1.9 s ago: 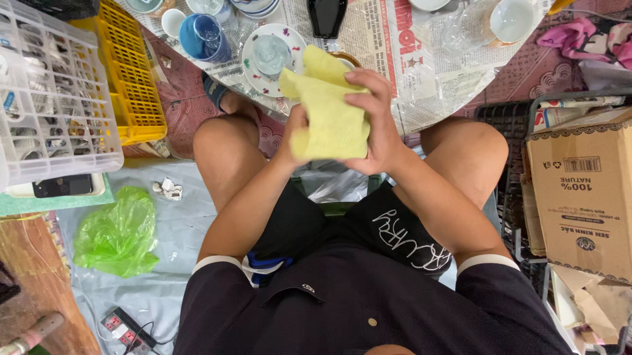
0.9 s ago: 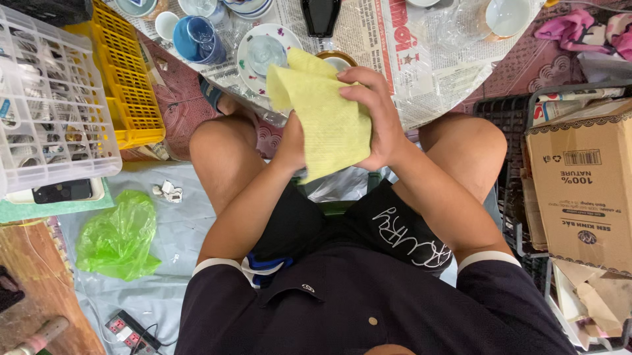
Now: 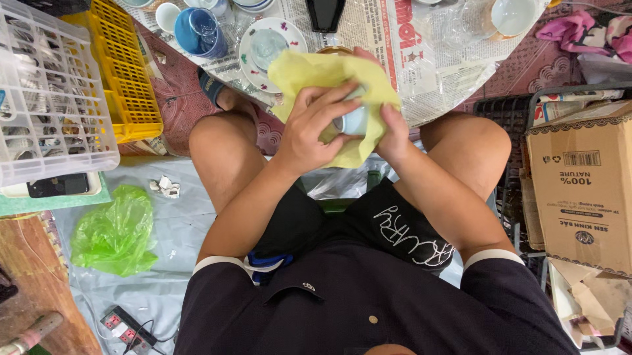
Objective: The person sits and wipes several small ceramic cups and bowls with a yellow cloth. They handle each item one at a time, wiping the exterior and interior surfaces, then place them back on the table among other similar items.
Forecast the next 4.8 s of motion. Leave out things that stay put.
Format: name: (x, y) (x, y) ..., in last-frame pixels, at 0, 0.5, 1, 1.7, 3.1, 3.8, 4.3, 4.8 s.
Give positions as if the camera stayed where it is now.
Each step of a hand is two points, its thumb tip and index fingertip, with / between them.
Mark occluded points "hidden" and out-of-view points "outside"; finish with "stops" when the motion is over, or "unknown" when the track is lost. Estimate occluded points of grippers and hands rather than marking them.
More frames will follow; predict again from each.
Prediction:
yellow cloth: (331, 84) (342, 104) (313, 120) (325, 108) (337, 95) (332, 80) (314, 110) (308, 113)
left hand: (348, 136)/(349, 104) (352, 134)/(339, 95) (323, 108)/(341, 91) (323, 108)/(333, 89) (350, 129)/(338, 89) (349, 131)/(339, 92) (332, 118)/(331, 95) (308, 83)/(337, 68)
right hand: (388, 107)/(359, 51) (352, 154)/(368, 72) (329, 174)/(323, 112) (330, 147)/(347, 82) (356, 122)/(358, 66) (361, 120)/(365, 56) (317, 146)/(336, 76) (319, 161)/(317, 142)

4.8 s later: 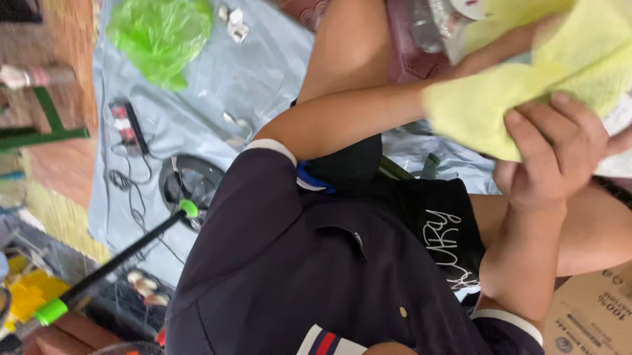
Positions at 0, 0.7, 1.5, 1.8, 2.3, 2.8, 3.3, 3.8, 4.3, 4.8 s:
yellow cloth: (538, 84) (559, 89) (574, 73) (588, 81) (595, 93) (621, 158) outside (543, 154) (552, 163) (584, 108)
light blue floral bowl: hidden (565, 101) (546, 91) (549, 94) (550, 100) (566, 35) outside outside (629, 63) (626, 75)
left hand: (527, 46)/(571, 53) (563, 119)/(586, 48) (529, 92)/(539, 64) (530, 114)/(562, 55) (520, 151)/(579, 42) (526, 85)/(538, 19) outside outside outside outside
right hand: (494, 142)/(509, 121) (542, 134)/(592, 119) (513, 130)/(544, 116) (529, 132)/(552, 124) (537, 141)/(557, 138) outside outside (597, 175)/(561, 176) (594, 183)/(565, 183) outside/(597, 137)

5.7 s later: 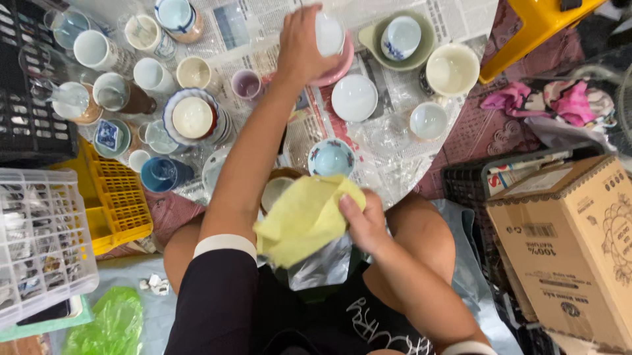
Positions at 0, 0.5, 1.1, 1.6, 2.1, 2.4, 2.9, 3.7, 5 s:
yellow cloth: (306, 219) (297, 210) (282, 330) (327, 293) (279, 326) (286, 313) (294, 309) (303, 284) (296, 278)
small white ceramic bowl: (329, 35) (240, 216) (277, 281) (298, 317) (290, 317) (286, 317) (287, 297) (296, 293) (296, 308)
left hand: (337, 53)/(318, 4) (254, 240)/(229, 192) (303, 298)/(290, 267) (307, 331)/(294, 300) (302, 294)/(285, 270) (306, 314)/(284, 285) (266, 292)/(275, 261) (289, 275)/(291, 258) (285, 277)/(293, 267)
right hand: (342, 199)/(328, 204) (324, 190)/(317, 180) outside (353, 280)/(343, 270) (302, 332)/(291, 324) (307, 319)/(286, 317) (307, 313)/(294, 315) (328, 279)/(317, 265) (315, 282)/(304, 270)

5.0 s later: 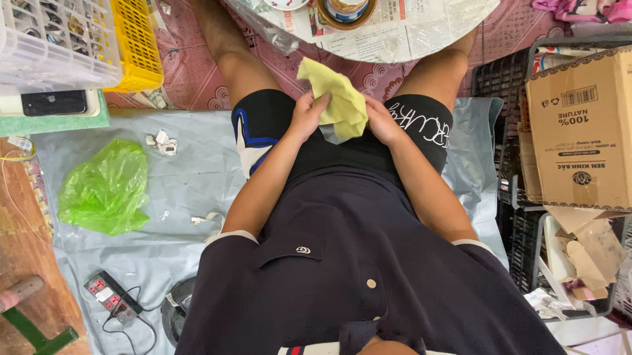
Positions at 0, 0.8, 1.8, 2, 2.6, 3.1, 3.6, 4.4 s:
yellow cloth: (338, 99) (338, 102) (346, 98) (348, 92) (363, 117) (360, 113) stops
small white ceramic bowl: (333, 132) (333, 136) (336, 137) (335, 130) (345, 133) (356, 135) (362, 135) hidden
left hand: (329, 94)/(336, 90) (326, 98)/(336, 97) (336, 112)/(330, 90) (318, 99)/(306, 91) (346, 123)/(352, 110) (341, 109)/(347, 103) (345, 113)/(347, 109) (349, 115)/(351, 103)
right hand: (359, 99)/(346, 94) (363, 101)/(359, 97) (364, 99)/(360, 91) (364, 101)/(362, 93) (380, 118)/(382, 99) (364, 120)/(359, 106) (376, 106)/(373, 95) (372, 116)/(366, 107)

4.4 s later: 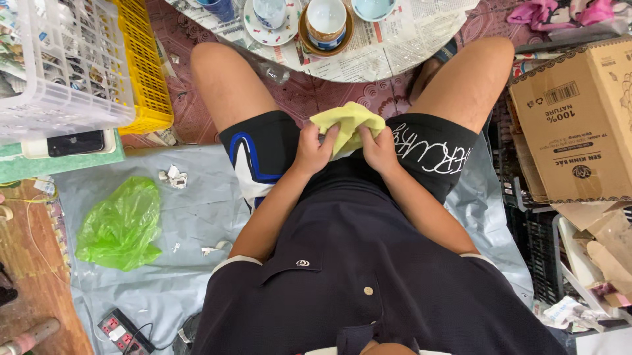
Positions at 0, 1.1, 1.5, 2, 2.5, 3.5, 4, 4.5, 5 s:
yellow cloth: (348, 123) (353, 133) (346, 126) (327, 113) (350, 117) (348, 106) (349, 95) (353, 111) (332, 125)
small white ceramic bowl: hidden hidden (331, 140) (348, 118) (339, 145) (348, 140) (342, 137) (348, 153) (340, 162)
left hand: (337, 125)/(338, 114) (336, 123)/(342, 114) (319, 113)/(324, 109) (326, 122)/(319, 108) (318, 128)/(326, 116) (332, 127)/(335, 123) (331, 121)/(336, 121) (338, 131)/(346, 130) (334, 136)/(342, 125)
right hand: (360, 125)/(354, 118) (369, 127)/(369, 108) (371, 119)/(371, 113) (359, 119)/(363, 101) (405, 107)/(397, 100) (391, 115)/(385, 120) (354, 137)/(374, 130) (370, 114)/(365, 118) (346, 138)/(345, 129)

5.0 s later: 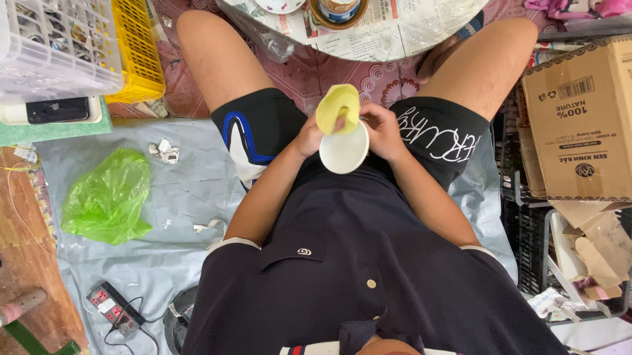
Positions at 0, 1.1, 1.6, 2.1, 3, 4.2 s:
yellow cloth: (338, 106) (363, 81) (336, 109) (357, 98) (360, 103) (350, 87)
small white ceramic bowl: (344, 147) (346, 121) (345, 129) (345, 138) (354, 135) (351, 129)
left hand: (340, 119)/(348, 107) (329, 103)/(339, 96) (339, 108)/(346, 98) (350, 112)/(351, 96) (354, 118)/(353, 92) (343, 108)/(341, 86)
right hand: (352, 122)/(352, 112) (404, 93)/(398, 90) (358, 125)/(361, 117) (390, 95)/(383, 82) (383, 104)/(389, 88) (377, 103)/(380, 90)

